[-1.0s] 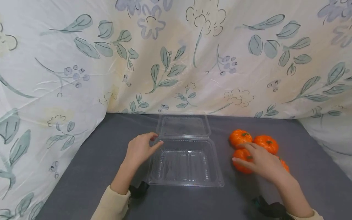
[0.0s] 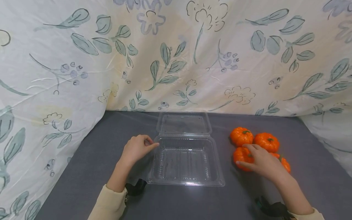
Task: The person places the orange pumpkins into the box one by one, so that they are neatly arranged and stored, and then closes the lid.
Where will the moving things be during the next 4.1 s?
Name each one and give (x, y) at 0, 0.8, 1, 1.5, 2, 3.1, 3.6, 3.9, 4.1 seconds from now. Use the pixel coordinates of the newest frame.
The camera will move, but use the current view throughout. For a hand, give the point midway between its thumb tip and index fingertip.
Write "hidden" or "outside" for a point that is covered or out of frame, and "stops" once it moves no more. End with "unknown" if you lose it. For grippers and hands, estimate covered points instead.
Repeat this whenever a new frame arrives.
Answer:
left hand: (156, 145) (155, 147) (156, 148) (157, 151) stops

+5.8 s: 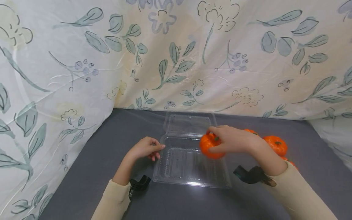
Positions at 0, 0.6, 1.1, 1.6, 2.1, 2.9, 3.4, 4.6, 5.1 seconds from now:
small orange pumpkin: (212, 145) (198, 151) (188, 153) (183, 154) (182, 154) stops
right hand: (210, 144) (196, 151) (186, 153) (181, 155) (179, 155) (177, 156) (177, 156) (183, 149) (194, 154)

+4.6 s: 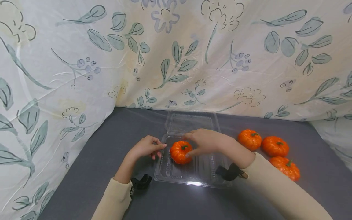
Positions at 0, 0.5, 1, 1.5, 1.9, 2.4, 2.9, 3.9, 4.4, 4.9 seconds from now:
right hand: (185, 149) (196, 153) (200, 154) (211, 157) (218, 157) (228, 157) (247, 163) (269, 165) (273, 164) (276, 164)

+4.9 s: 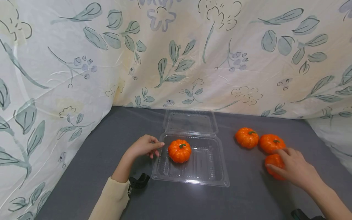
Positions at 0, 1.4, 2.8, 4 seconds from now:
small orange pumpkin: (277, 167) (277, 163) (266, 163) (272, 169)
right hand: (273, 162) (275, 162) (265, 167) (266, 167)

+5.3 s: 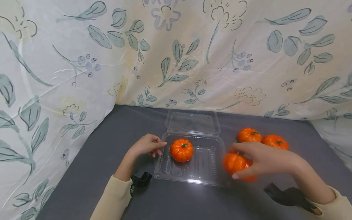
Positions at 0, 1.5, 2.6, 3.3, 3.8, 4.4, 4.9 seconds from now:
small orange pumpkin: (239, 166) (191, 168) (186, 166) (186, 168) (185, 169) stops
right hand: (233, 168) (185, 168) (181, 164) (181, 168) (183, 171) (179, 171) (183, 174)

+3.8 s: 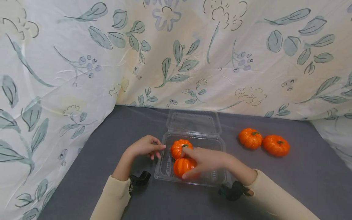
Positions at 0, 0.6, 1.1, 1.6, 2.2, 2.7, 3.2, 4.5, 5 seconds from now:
small orange pumpkin: (186, 169) (185, 168) (184, 169) (183, 168) (178, 168) stops
right hand: (184, 170) (180, 170) (183, 173) (181, 168) (175, 166) (173, 164) (183, 162) (220, 165) (235, 158)

